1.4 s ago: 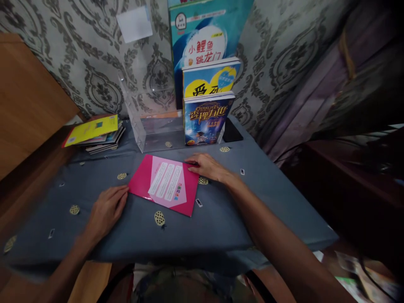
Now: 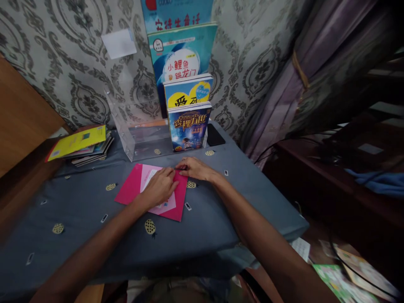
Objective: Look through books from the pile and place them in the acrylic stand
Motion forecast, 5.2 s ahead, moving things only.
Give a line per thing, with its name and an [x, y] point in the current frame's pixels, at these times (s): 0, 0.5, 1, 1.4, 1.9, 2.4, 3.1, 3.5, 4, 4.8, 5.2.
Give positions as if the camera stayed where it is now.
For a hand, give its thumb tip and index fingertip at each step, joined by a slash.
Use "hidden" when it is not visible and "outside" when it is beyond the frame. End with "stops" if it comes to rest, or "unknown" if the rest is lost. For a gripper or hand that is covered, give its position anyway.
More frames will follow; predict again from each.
left hand: [178, 181]/[177, 178] [186, 188]/[179, 183] [183, 183]/[179, 189] [180, 181]/[177, 187] [187, 188]/[184, 185] [185, 193]/[190, 183] [177, 177]/[179, 169] [177, 176]/[179, 169] [179, 182]/[184, 177] [181, 218]/[187, 202] [182, 218]/[188, 205]
right hand: [180, 172]/[173, 170] [179, 168]/[174, 168] [181, 162]/[175, 162] [182, 160]/[175, 160] [181, 164]/[175, 165] [181, 164]/[175, 165] [181, 163]/[175, 161] [180, 165]/[174, 164] [181, 166]/[176, 166] [180, 166]/[176, 165] [178, 170]/[176, 170]

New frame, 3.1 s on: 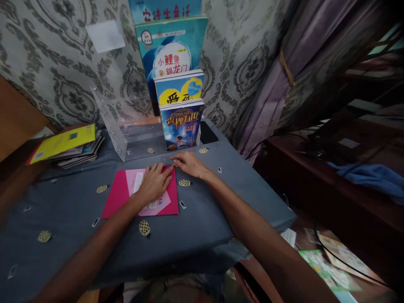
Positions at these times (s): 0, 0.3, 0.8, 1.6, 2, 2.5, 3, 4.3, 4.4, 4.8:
pink picture puzzle book: [141, 191] [143, 191] [142, 192] [142, 191] [143, 193] [141, 193] [130, 187] [165, 190] stops
left hand: [171, 175]/[173, 168] [171, 175]/[173, 168] [173, 181]/[178, 175] [176, 218]/[182, 201] [176, 217]/[182, 203] [173, 218]/[182, 207] [127, 175]/[142, 160] [139, 169]/[142, 170] [140, 169]/[141, 170] [136, 169]/[141, 171]
right hand: [175, 161]/[168, 160] [174, 164]/[168, 163] [175, 164]/[170, 164] [174, 165]/[170, 164] [172, 168]/[170, 169] [178, 179]/[170, 174] [171, 172]/[170, 167] [171, 158]/[174, 157] [171, 158]/[172, 155] [138, 191]/[132, 179]

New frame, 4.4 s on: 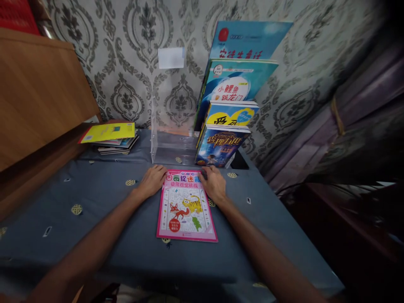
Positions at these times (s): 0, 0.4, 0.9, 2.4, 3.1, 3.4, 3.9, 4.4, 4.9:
left hand: [167, 174]/[167, 175] [164, 173]/[167, 176] [165, 174]/[167, 175] [177, 177]/[187, 175] [191, 176]/[200, 176] stops
right hand: [199, 173]/[199, 170] [163, 195]/[160, 182] [178, 189]/[177, 176] [202, 171]/[195, 170] [202, 174]/[194, 170] [205, 176]/[197, 169] [207, 176]/[201, 165] stops

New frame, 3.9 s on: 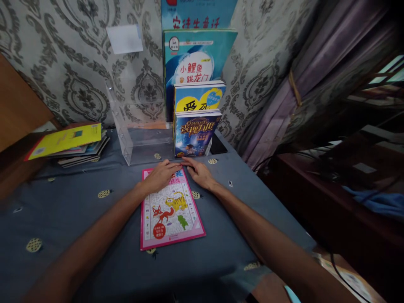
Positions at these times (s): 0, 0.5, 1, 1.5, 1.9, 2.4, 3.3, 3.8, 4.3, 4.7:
left hand: [173, 172]/[183, 169] [173, 172]/[184, 169] [173, 173]/[183, 170] [171, 171]/[181, 170] [170, 171]/[179, 170] [169, 172]/[179, 170] [166, 178]/[179, 174] [172, 189]/[190, 187] [167, 179]/[178, 174] [168, 179]/[177, 174]
right hand: [188, 168]/[180, 157] [189, 169]/[179, 159] [190, 170]/[178, 160] [190, 171]/[176, 166] [193, 181]/[177, 172] [193, 183]/[177, 174] [191, 175]/[176, 167] [189, 176]/[177, 168] [186, 181]/[175, 172] [175, 179]/[174, 166]

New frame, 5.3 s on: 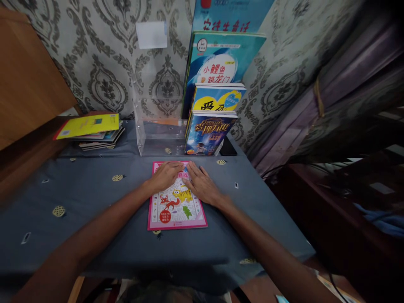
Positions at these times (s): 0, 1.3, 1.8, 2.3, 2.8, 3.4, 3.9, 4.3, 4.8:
left hand: [176, 172]/[185, 168] [165, 175]/[163, 166] [162, 174]/[162, 166] [163, 174]/[162, 166] [169, 174]/[170, 166] [181, 172]/[184, 164] [181, 172]/[184, 165] [181, 173]/[186, 169] [191, 176]/[194, 167]
right hand: [183, 179]/[185, 166] [183, 187]/[185, 172] [166, 179]/[165, 168] [182, 174]/[180, 164] [182, 174]/[180, 164] [185, 175]/[182, 166] [192, 192]/[185, 179] [194, 199]/[186, 186] [194, 199]/[186, 185]

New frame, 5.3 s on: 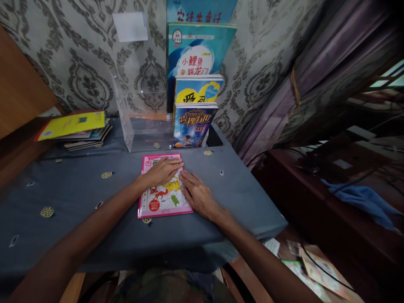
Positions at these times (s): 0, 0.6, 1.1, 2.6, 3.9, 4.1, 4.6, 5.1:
left hand: [177, 170]/[184, 166] [177, 171]/[184, 168] [176, 177]/[185, 173] [183, 216]/[191, 210] [157, 231]/[171, 217] [138, 234]/[156, 218] [133, 234]/[149, 218] [134, 233]/[149, 219]
right hand: [183, 188]/[175, 176] [182, 208]/[179, 187] [186, 215]/[181, 192] [188, 214]/[183, 188] [192, 222]/[183, 220] [192, 222]/[183, 220] [152, 246]/[143, 221] [169, 241]/[168, 211]

